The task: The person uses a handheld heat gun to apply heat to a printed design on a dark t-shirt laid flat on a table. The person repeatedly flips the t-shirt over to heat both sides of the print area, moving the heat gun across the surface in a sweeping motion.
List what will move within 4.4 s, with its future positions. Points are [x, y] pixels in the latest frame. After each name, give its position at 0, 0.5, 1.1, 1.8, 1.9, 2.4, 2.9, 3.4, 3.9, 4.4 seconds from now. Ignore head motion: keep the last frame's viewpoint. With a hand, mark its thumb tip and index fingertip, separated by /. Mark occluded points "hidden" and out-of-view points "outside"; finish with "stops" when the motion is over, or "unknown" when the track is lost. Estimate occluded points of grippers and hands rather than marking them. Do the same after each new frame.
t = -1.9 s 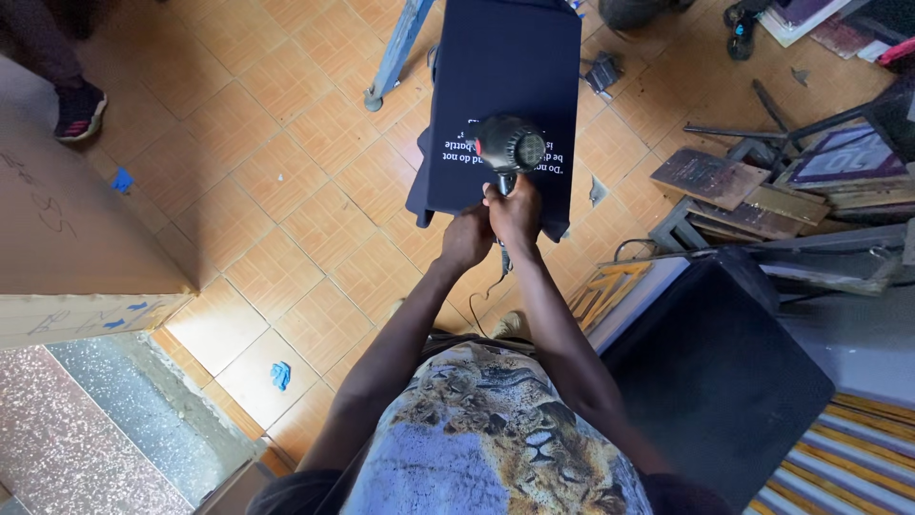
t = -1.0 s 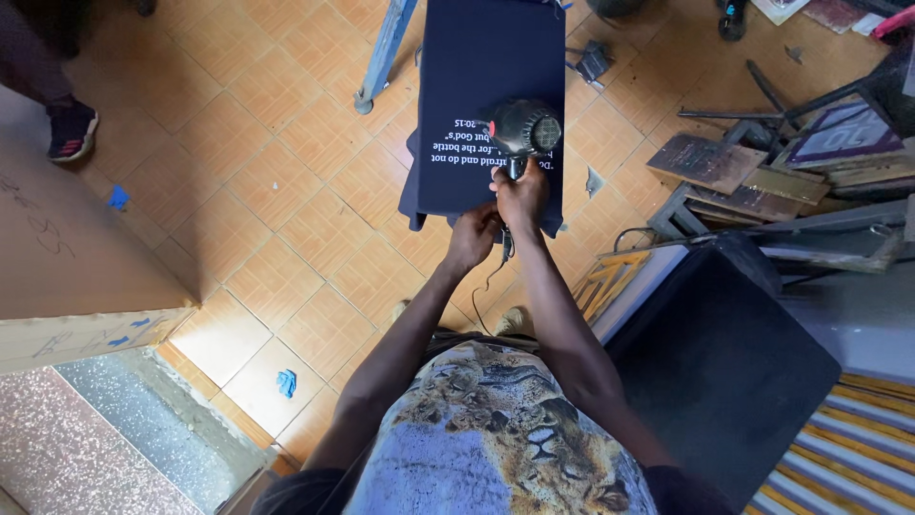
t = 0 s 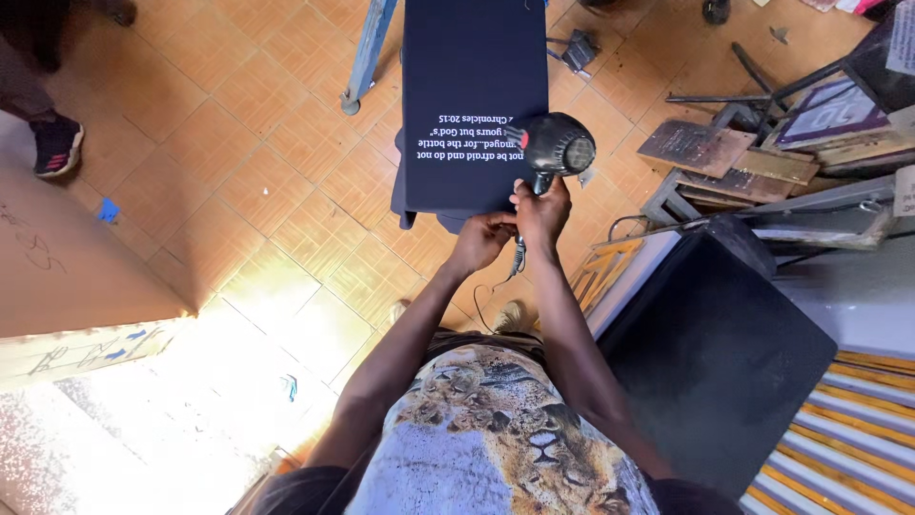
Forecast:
black hair dryer (heat gun): [555, 146] [485, 128] [536, 146] [549, 160] [534, 161] [513, 187] [543, 211] [562, 202] [577, 184] [604, 162]
left hand: [510, 230]/[526, 217] [473, 221]/[481, 207] [507, 229]/[521, 218] [501, 224]/[512, 211] [490, 213]/[504, 206] [480, 182]/[497, 191] [512, 207]/[523, 197] [533, 203]/[533, 200] [541, 177]/[553, 188] [575, 212]/[582, 188]
right hand: [519, 180]/[529, 173] [462, 165]/[469, 161] [511, 181]/[521, 172] [515, 200]/[522, 195] [496, 200]/[504, 194] [487, 220]/[495, 208] [507, 226]/[514, 215] [516, 234]/[531, 221] [536, 218]/[549, 209] [583, 208]/[574, 198]

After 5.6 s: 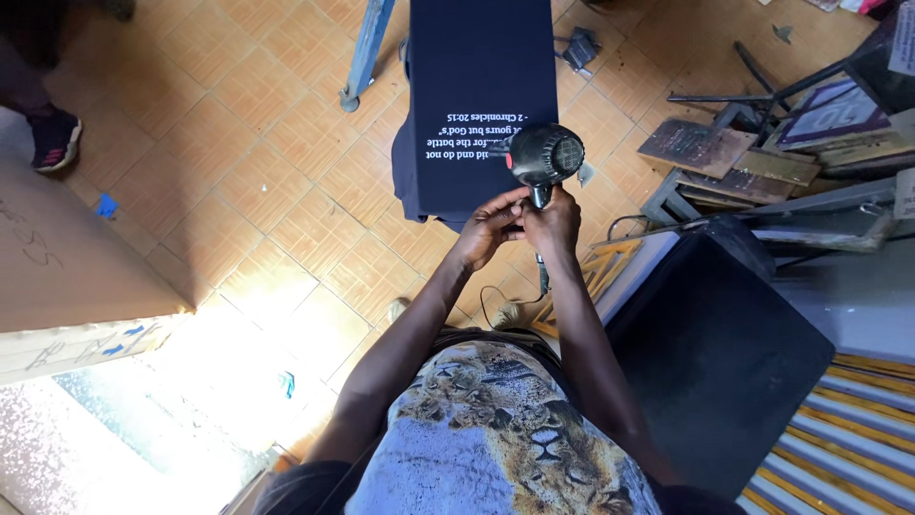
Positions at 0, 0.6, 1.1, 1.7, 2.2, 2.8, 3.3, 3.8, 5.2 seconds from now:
black hair dryer (heat gun): [543, 156] [476, 143] [465, 135] [550, 145] [582, 140] [526, 125] [468, 116] [508, 120] [514, 132]
left hand: [520, 210]/[528, 191] [465, 196]/[475, 180] [457, 191]/[465, 170] [525, 201]/[534, 174] [556, 196]/[564, 170] [508, 187]/[514, 159] [462, 179]/[463, 145] [483, 206]/[474, 180] [482, 218]/[486, 197]
right hand: [532, 203]/[528, 194] [473, 196]/[467, 189] [470, 185]/[464, 177] [533, 191]/[528, 183] [558, 185]/[552, 178] [512, 169]/[519, 170] [467, 169]/[463, 162] [486, 161]/[491, 162] [489, 174]/[497, 178]

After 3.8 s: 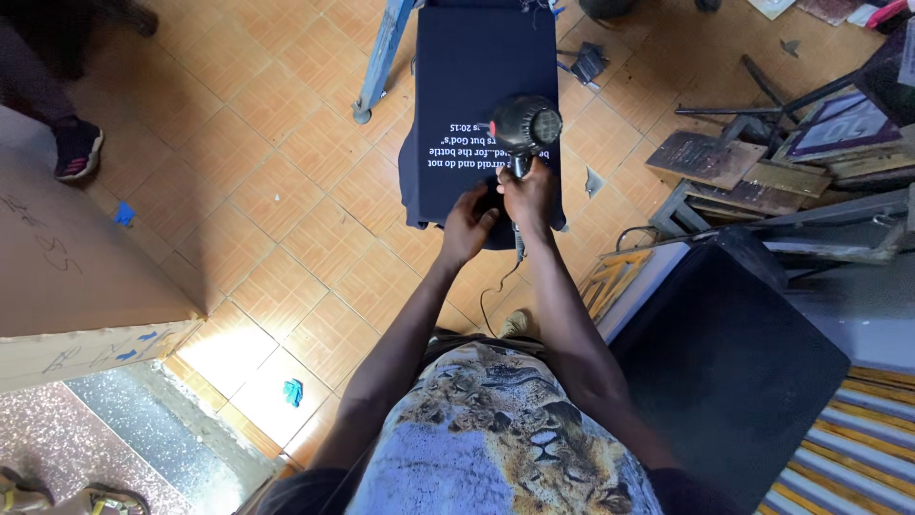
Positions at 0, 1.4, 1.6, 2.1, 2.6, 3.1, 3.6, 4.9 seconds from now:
black hair dryer (heat gun): [523, 129] [529, 140] [572, 144] [514, 146] [505, 151] [595, 166] [461, 163] [561, 215]
left hand: [497, 213]/[488, 188] [496, 224]/[500, 204] [525, 239]/[536, 201] [485, 219]/[489, 205] [489, 221]/[489, 206] [539, 236]/[544, 221] [453, 218]/[461, 217] [537, 214]/[537, 203]
right hand: [501, 169]/[506, 170] [503, 182]/[512, 185] [545, 184]/[550, 187] [490, 190]/[498, 187] [491, 196]/[501, 193] [566, 208]/[574, 211] [461, 209]/[468, 204] [519, 236]/[526, 229]

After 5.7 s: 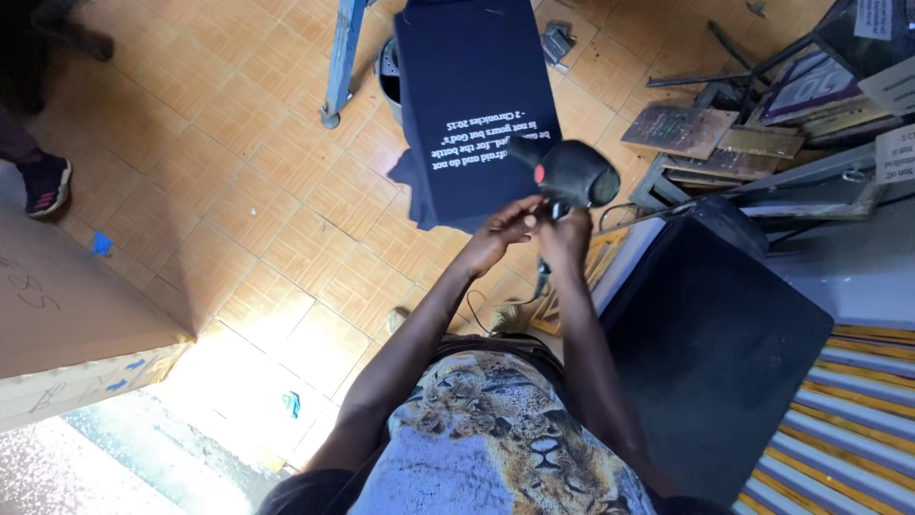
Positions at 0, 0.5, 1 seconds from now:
black hair dryer (heat gun): [572, 175] [591, 154] [567, 154]
left hand: [535, 218]/[539, 196] [559, 228]/[558, 189] [538, 227]/[534, 190]
right hand: [539, 209]/[541, 201] [562, 197]/[570, 196] [539, 197]/[549, 193]

